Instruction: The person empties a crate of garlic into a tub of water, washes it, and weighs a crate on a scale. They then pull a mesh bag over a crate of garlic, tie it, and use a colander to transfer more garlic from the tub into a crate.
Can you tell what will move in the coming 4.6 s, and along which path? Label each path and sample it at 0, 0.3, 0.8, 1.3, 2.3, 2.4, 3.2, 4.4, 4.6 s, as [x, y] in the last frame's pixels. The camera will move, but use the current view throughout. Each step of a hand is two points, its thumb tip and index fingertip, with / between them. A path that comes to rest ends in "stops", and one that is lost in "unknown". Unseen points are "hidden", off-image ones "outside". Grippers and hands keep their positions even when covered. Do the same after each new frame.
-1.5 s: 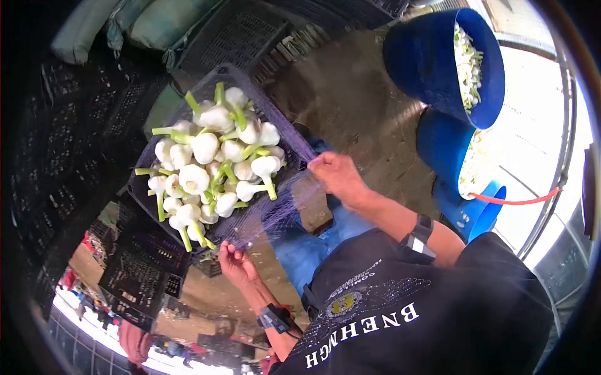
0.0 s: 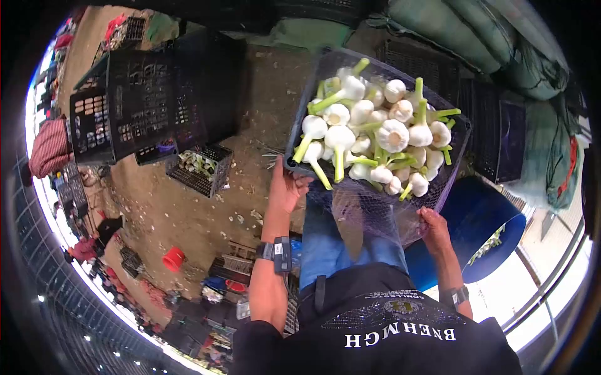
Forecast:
purple mesh bag of garlic: [377, 148] [376, 147] [370, 143] [381, 136] [398, 130] [391, 128] [385, 143] [375, 124] [367, 126]
left hand: [275, 157]/[296, 158] [281, 160]/[293, 170] [278, 162]/[285, 170] [305, 70]/[305, 89] [291, 59]/[287, 62] [283, 45]/[277, 48] [319, 56]/[310, 42] [339, 65]/[335, 66] [311, 67]/[309, 60]
right hand: [424, 209]/[419, 212] [425, 209]/[419, 212] [430, 206]/[425, 209] [473, 136]/[453, 136] [487, 128]/[483, 125] [490, 135]/[485, 132] [497, 150]/[494, 145] [353, 72]/[340, 22] [359, 73]/[355, 67]

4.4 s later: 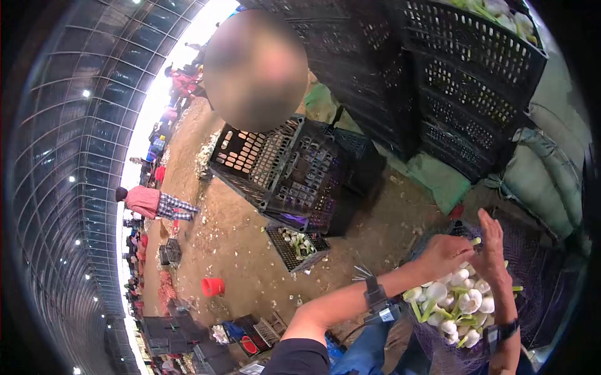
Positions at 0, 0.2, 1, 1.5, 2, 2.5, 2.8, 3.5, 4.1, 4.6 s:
purple mesh bag of garlic: [470, 295] [464, 295] [500, 295] [492, 296] [485, 299] [486, 304] [483, 302] [488, 303] [488, 292] [482, 298]
left hand: [470, 255]/[467, 252] [458, 254]/[457, 246] [467, 266]/[472, 271] [398, 233]/[398, 216] [424, 248]/[428, 251] [414, 243]/[416, 244] [424, 259]/[421, 243] [444, 254]/[437, 266] [460, 261]/[458, 273] [445, 284]/[451, 288]
right hand: [471, 253]/[480, 216] [474, 253]/[473, 248] [453, 318]/[461, 299] [541, 309]/[554, 298] [540, 308]/[539, 304] [515, 327]/[527, 317] [518, 322]/[534, 312] [451, 344]/[455, 340] [465, 340]/[464, 338] [438, 333]/[448, 314]

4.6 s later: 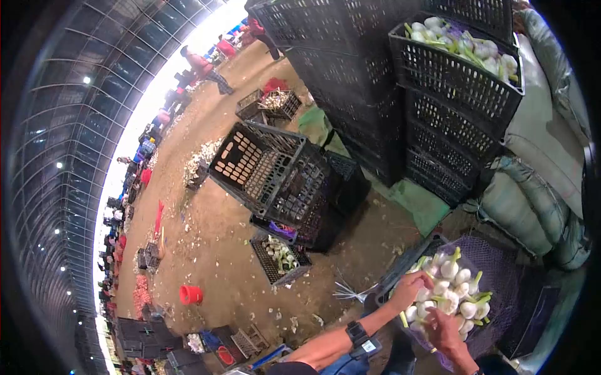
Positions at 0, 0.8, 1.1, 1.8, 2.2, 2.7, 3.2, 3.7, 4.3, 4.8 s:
purple mesh bag of garlic: [458, 295] [444, 301] [436, 306] [440, 301] [454, 298] [459, 292] [447, 297] [457, 294] [440, 296] [439, 301]
left hand: [424, 284]/[429, 288] [409, 286]/[414, 293] [423, 276]/[427, 285] [406, 312]/[411, 312] [393, 314]/[392, 285] [421, 311]/[431, 300] [406, 307]/[407, 311] [415, 300]/[418, 300] [420, 297]/[420, 297] [421, 292]/[424, 293]
right hand: [420, 329]/[428, 312] [414, 325]/[412, 325] [425, 322]/[422, 325] [414, 316]/[415, 313] [424, 316]/[419, 310] [419, 324]/[416, 318] [463, 291]/[460, 288] [439, 271]/[445, 256] [445, 270]/[447, 261] [444, 269]/[446, 262]

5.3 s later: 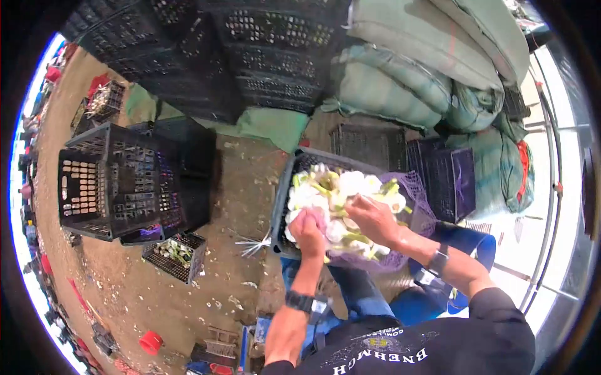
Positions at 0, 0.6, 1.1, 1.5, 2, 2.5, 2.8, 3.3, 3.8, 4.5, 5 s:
purple mesh bag of garlic: [355, 216] [364, 204] [362, 206] [363, 209] [356, 208] [360, 203] [354, 207] [357, 201] [351, 217] [352, 215] [358, 213]
left hand: [309, 218]/[317, 224] [334, 206]/[336, 205] [324, 199]/[325, 199] [313, 201]/[314, 206] [322, 222]/[324, 222] [341, 235]/[335, 228] [341, 225]/[330, 228] [337, 232]/[330, 217] [332, 194]/[317, 184] [313, 181]/[306, 172] [310, 176]/[309, 175]
right hand: [353, 216]/[350, 212] [347, 218]/[343, 209] [362, 199]/[366, 182] [344, 260]/[344, 243] [342, 241]/[338, 236] [353, 234]/[349, 227] [355, 198]/[356, 194] [388, 187]/[386, 183] [382, 192]/[385, 192] [331, 177]/[339, 162] [348, 169]/[344, 176]

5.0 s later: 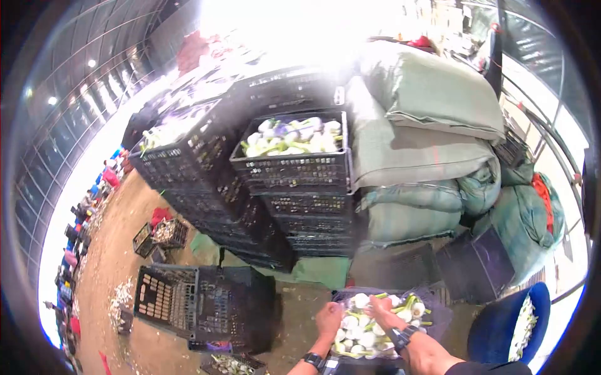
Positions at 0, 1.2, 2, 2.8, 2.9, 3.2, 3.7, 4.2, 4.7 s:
purple mesh bag of garlic: [380, 324] [385, 322] [386, 322] [384, 322] [383, 322] [381, 317] [379, 314] [384, 312] [391, 317]
left hand: [339, 306]/[339, 305] [344, 297]/[350, 300] [344, 295]/[348, 300] [347, 302]/[345, 310] [346, 306]/[345, 315] [352, 313]/[350, 319] [349, 342]/[349, 309] [376, 328]/[374, 330] [373, 328]/[373, 329]
right hand: [370, 297]/[370, 301] [369, 308]/[367, 310] [356, 323]/[366, 306] [365, 350]/[367, 349] [361, 349]/[362, 347] [370, 332]/[372, 330] [364, 328]/[367, 325] [409, 318]/[423, 291] [441, 306]/[441, 303]

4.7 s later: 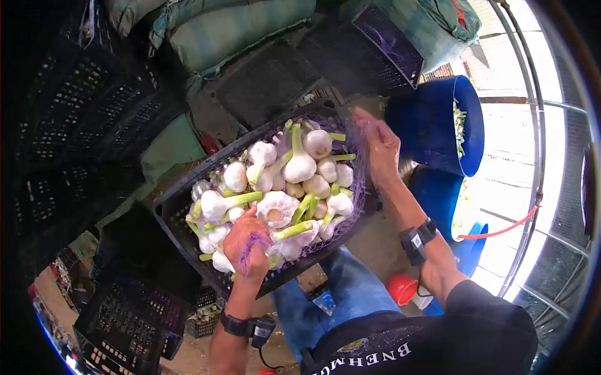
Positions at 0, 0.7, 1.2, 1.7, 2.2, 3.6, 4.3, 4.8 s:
purple mesh bag of garlic: [280, 192] [277, 200] [268, 203] [275, 204] [281, 185] [278, 186] [272, 193] [278, 185]
left hand: [261, 238]/[264, 240] [254, 242]/[259, 242] [247, 241]/[254, 246] [247, 244]/[251, 252] [250, 235]/[252, 244] [279, 199]/[269, 189] [283, 200]/[284, 203] [294, 202]/[298, 174]
right hand: [365, 125]/[359, 117] [369, 142]/[363, 148] [383, 180]/[372, 132] [338, 252]/[334, 249] [327, 211]/[327, 208] [272, 217]/[272, 211] [310, 200]/[304, 191] [309, 215]/[299, 207]

